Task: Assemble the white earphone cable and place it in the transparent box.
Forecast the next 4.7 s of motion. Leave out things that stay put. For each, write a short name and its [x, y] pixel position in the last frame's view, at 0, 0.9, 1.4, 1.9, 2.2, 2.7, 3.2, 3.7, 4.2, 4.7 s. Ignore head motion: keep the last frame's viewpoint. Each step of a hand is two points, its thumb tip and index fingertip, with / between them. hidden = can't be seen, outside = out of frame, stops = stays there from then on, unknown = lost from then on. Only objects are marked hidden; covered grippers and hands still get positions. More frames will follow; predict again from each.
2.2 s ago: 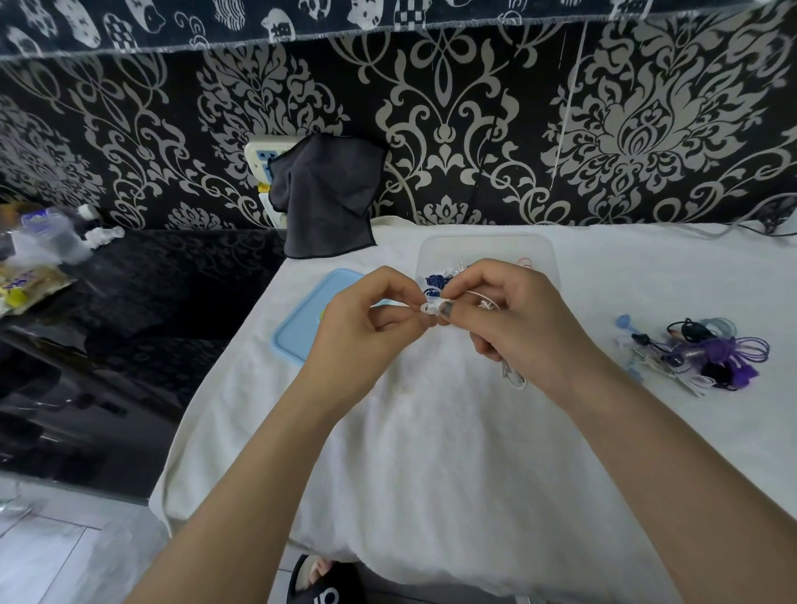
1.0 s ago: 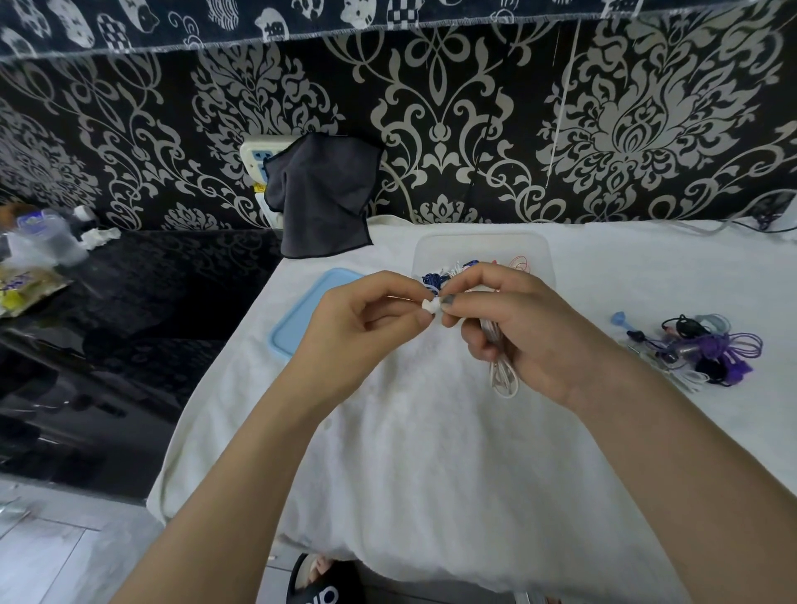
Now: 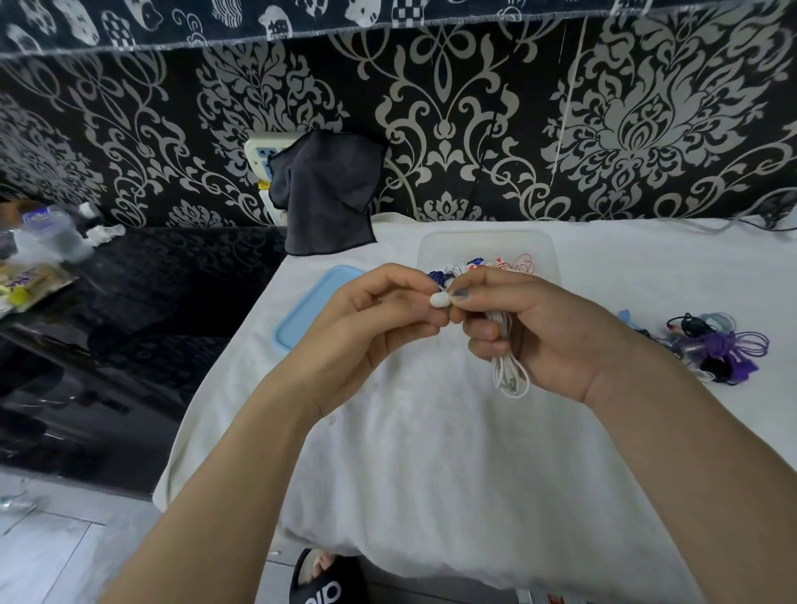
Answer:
white coiled earphones: [507, 359] [503, 266] [466, 281] hidden hidden hidden hidden hidden hidden hidden
white coiled earphones with greenish plug: [689, 364] hidden hidden hidden hidden [647, 376] [610, 398] [560, 406] [480, 414] [415, 412]
left hand: [426, 308]/[434, 295] [414, 262]/[417, 256] [442, 288]/[435, 269] [523, 351]/[517, 316] [547, 396]/[538, 357] [537, 400]/[527, 358] [541, 358]/[542, 324] [479, 350]/[482, 346] [343, 344]/[366, 350] [315, 408]/[323, 397]
right hand: [449, 304]/[445, 295] [459, 233]/[452, 234] [441, 229]/[441, 232] [648, 347]/[627, 327] [639, 363]/[633, 348] [645, 343]/[642, 352] [567, 346]/[553, 335] [503, 352]/[484, 345] [421, 347]/[415, 351] [385, 355]/[379, 350]

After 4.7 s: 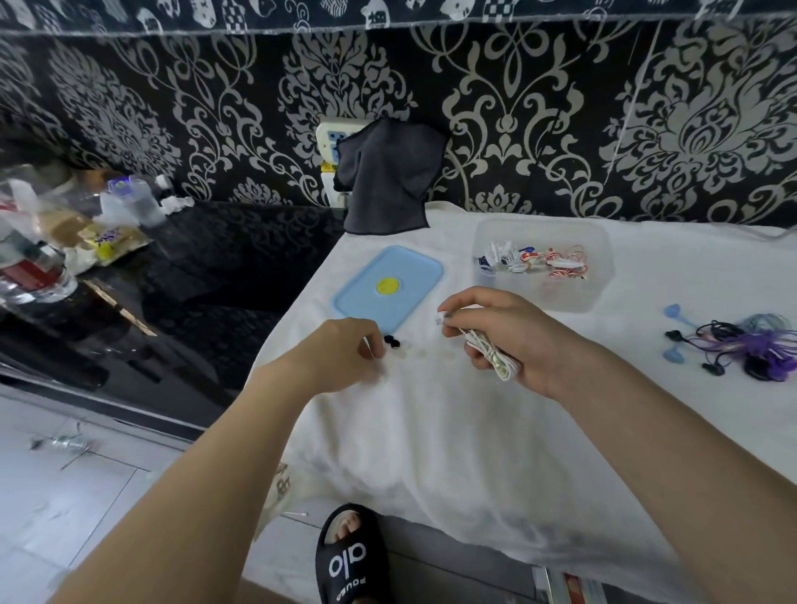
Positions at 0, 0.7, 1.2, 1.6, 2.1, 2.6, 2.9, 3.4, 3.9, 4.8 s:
white coiled earphones with greenish plug: [491, 354] [492, 354] [498, 351] [505, 351] [528, 345] [573, 369] [585, 376] [584, 375] [581, 359] [576, 354]
left hand: [372, 366]/[379, 357] [377, 362]/[371, 357] [371, 325]/[385, 336] [399, 340]/[398, 346] [424, 315]/[424, 322] [503, 384]/[506, 380] [458, 359]/[487, 368] [496, 393]/[505, 387] [502, 336]/[501, 327] [505, 322]/[509, 312]
right hand: [446, 320]/[440, 315] [447, 318]/[440, 316] [455, 315]/[448, 311] [460, 316]/[453, 311] [483, 307]/[474, 302] [530, 335]/[520, 331] [542, 344]/[528, 343] [535, 347]/[528, 338] [527, 318]/[526, 310] [526, 311]/[523, 304]

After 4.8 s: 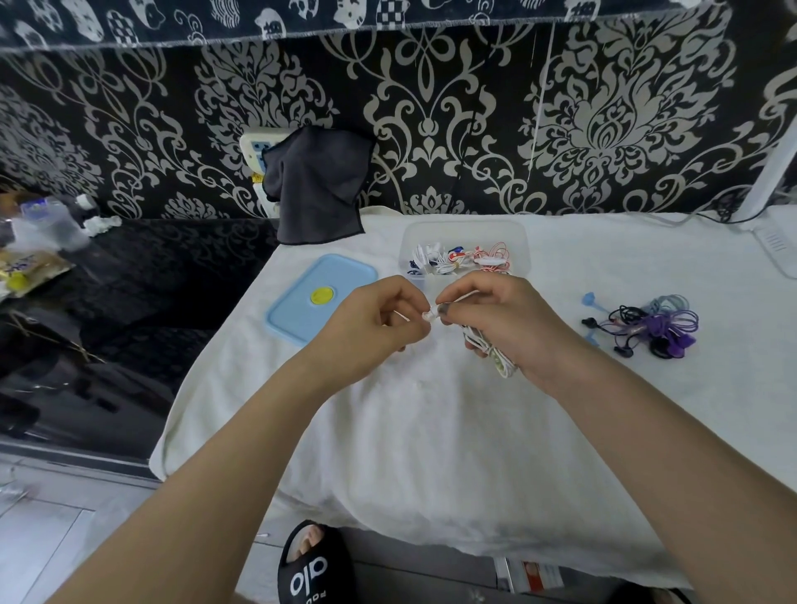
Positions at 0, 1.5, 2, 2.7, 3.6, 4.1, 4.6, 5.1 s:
white coiled earphones with greenish plug: [491, 351] [503, 336] [505, 331] [500, 347] [496, 351] [496, 349] [495, 352] [501, 343]
left hand: [424, 325]/[426, 315] [425, 300]/[432, 290] [427, 297]/[432, 279] [414, 366]/[416, 358] [417, 328]/[416, 316] [422, 320]/[416, 308] [420, 320]/[416, 305] [423, 312]/[428, 296]
right hand: [442, 313]/[438, 306] [440, 295]/[437, 288] [446, 289]/[436, 279] [449, 316]/[436, 309] [448, 303]/[438, 298] [446, 301]/[438, 296] [439, 300]/[434, 297] [444, 296]/[442, 291]

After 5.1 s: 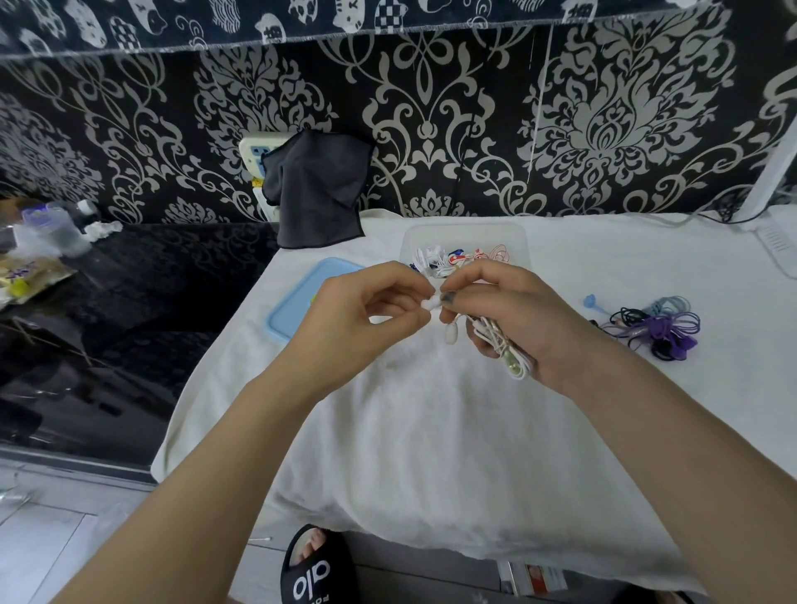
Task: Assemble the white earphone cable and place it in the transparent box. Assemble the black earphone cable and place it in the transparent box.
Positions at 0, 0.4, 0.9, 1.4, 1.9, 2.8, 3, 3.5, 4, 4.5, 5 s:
white coiled earphones with greenish plug: [502, 347] [511, 344] [515, 345] [512, 338] [508, 336] [480, 243] [463, 270] hidden hidden hidden hidden
black coiled earphones: [629, 319] [629, 319] [629, 319] [629, 319] [629, 319] [629, 319] [629, 319] [629, 319] [631, 348] [606, 389] [526, 362]
purple coiled earphones: [673, 334] [673, 334] [673, 334] [673, 334] [673, 334] hidden hidden hidden hidden [506, 392] [495, 401]
left hand: [423, 316]/[428, 300] [428, 315]/[430, 299] [430, 312]/[433, 306] [424, 286]/[434, 292] [414, 269]/[434, 281] [422, 262]/[434, 253] [433, 277]/[435, 264] [489, 302]/[493, 273] [498, 364]/[499, 344] [528, 353]/[508, 319] [466, 320]/[473, 324]
right hand: [444, 301]/[442, 296] [443, 304]/[445, 299] [446, 309]/[445, 303] [444, 296]/[439, 294] [441, 289]/[438, 288] [468, 202]/[472, 211] [465, 256]/[462, 260] [609, 297]/[588, 274] [608, 331]/[594, 327] [525, 307]/[517, 295] [495, 288]/[487, 274]

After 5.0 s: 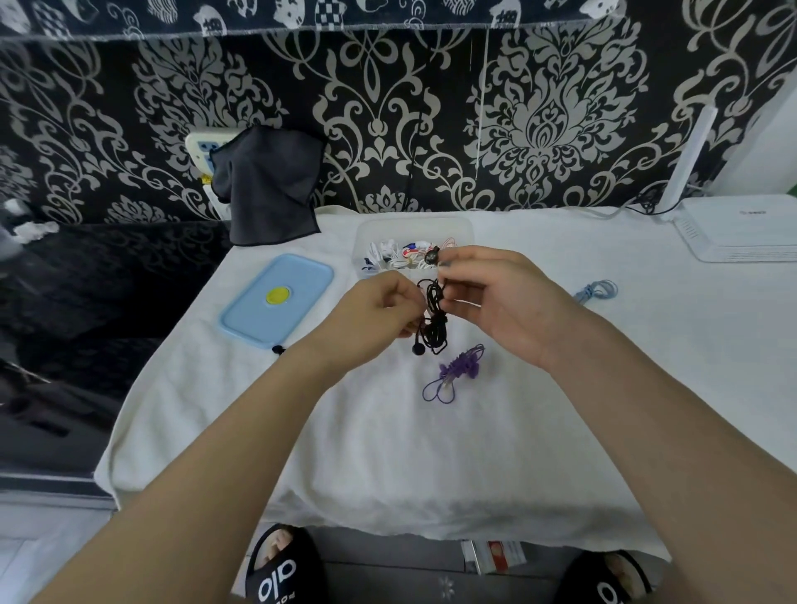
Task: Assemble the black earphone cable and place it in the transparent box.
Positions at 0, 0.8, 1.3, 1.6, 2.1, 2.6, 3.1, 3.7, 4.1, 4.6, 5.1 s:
black coiled earphones: [432, 319] [338, 347] [297, 346] [295, 341] [300, 329] [317, 319] [323, 301] [325, 273] stops
small black ear tip: [276, 349] [276, 349] [281, 350] [296, 340] [323, 322] [355, 302] [353, 286] [353, 278] [352, 279] [351, 280] [357, 276]
left hand: [414, 306]/[422, 309] [248, 338]/[272, 341] [280, 352]/[283, 351] [282, 340]/[281, 348] [295, 313]/[299, 321] [340, 303]/[349, 304] [343, 291]/[345, 289] [345, 288]/[348, 279] [347, 289]/[348, 278] [343, 290]/[355, 271] [352, 288]/[359, 268]
right hand: [438, 274]/[430, 260] [370, 313]/[358, 302] [346, 314]/[335, 309] [345, 312]/[337, 309] [345, 317]/[339, 305] [367, 304]/[348, 294] [364, 286]/[355, 273] [375, 277]/[358, 270] stops

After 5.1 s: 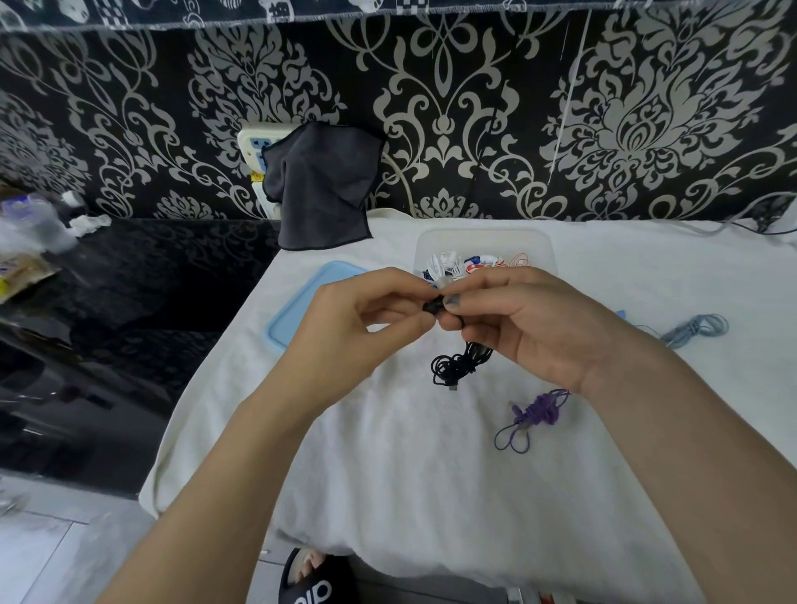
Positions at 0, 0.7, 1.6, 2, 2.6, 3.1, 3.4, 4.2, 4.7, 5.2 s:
black coiled earphones: [457, 364] [457, 363] [440, 382] [433, 382] [441, 362] [454, 361] [445, 364] [453, 363] [456, 357] [453, 363]
small black ear tip: [430, 306] [434, 302] [430, 305] [427, 302] [420, 292] [419, 291] [422, 298] [423, 301] [427, 289] [429, 288]
left hand: [424, 320]/[435, 298] [434, 314]/[437, 294] [434, 319]/[434, 297] [425, 315]/[428, 294] [417, 307]/[420, 289] [415, 304]/[413, 289] [415, 307]/[407, 301] [419, 315]/[406, 303] [418, 295]/[419, 289] [422, 299]/[420, 286]
right hand: [447, 307]/[437, 300] [456, 305]/[439, 297] [451, 304]/[430, 298] [442, 304]/[430, 297] [437, 297]/[439, 295] [447, 299]/[439, 297] [444, 306]/[436, 305] [435, 304]/[440, 305] [448, 290]/[450, 291] [442, 296]/[450, 297]

